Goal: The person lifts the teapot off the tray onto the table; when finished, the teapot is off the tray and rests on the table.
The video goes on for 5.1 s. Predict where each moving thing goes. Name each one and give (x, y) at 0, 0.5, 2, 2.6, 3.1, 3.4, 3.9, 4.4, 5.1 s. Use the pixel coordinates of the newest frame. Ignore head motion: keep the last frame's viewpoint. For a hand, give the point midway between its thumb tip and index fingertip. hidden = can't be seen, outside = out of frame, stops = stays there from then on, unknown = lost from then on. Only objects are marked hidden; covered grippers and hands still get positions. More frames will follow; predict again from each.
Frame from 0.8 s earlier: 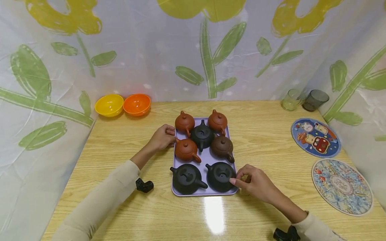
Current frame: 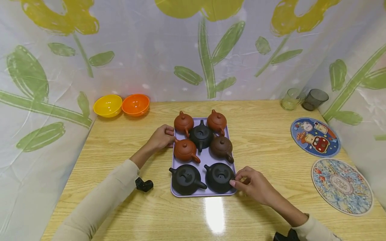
black clay teapot: (220, 177) (220, 179) (238, 150) (243, 132) (244, 125) (242, 120) (238, 117) stops
right hand: (228, 183) (228, 182) (249, 147) (252, 129) (250, 122) (248, 117) (243, 115) (242, 113) (251, 112)

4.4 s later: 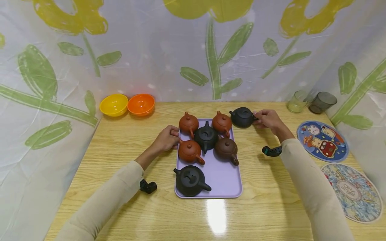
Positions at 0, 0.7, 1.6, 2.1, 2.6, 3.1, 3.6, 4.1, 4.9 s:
dark brown clay teapot: (226, 149) (226, 149) (226, 149) (226, 149) (227, 149) (227, 149) (227, 151) (230, 152) (244, 142)
right hand: (247, 115) (256, 114) (237, 148) (228, 158) (227, 159) (228, 158) (231, 157) (235, 157) (251, 144)

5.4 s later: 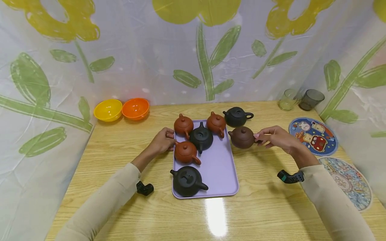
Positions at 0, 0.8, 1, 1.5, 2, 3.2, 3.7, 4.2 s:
right hand: (249, 137) (249, 134) (248, 134) (246, 133) (246, 133) (248, 129) (222, 152) (201, 178)

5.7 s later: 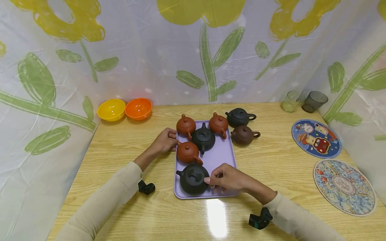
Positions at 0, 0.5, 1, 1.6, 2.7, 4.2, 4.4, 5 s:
black clay teapot: (194, 179) (205, 176) (222, 169) (238, 162) (249, 159) stops
right hand: (204, 183) (217, 179) (236, 172) (250, 164) (261, 159) (258, 147) (245, 149) (206, 160)

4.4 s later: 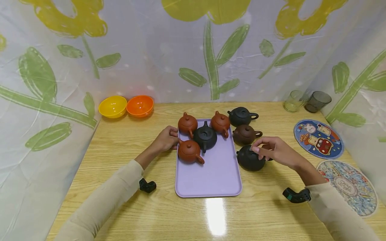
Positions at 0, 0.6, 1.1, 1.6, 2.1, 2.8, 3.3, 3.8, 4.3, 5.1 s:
red clay teapot: (189, 151) (189, 151) (189, 151) (189, 152) (189, 152) (193, 158) (204, 169) (223, 180) (242, 184) (256, 187)
right hand: (248, 149) (208, 159) (195, 160) (192, 160) (192, 160) (200, 166) (216, 175) (237, 185) (255, 188) (269, 190)

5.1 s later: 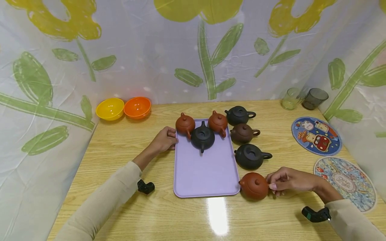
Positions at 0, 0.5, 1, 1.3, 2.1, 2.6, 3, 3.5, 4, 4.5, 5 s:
right hand: (268, 188) (267, 188) (266, 169) (251, 154) (201, 139) (198, 145) (201, 148) (203, 149) (205, 149) (209, 145) (213, 145)

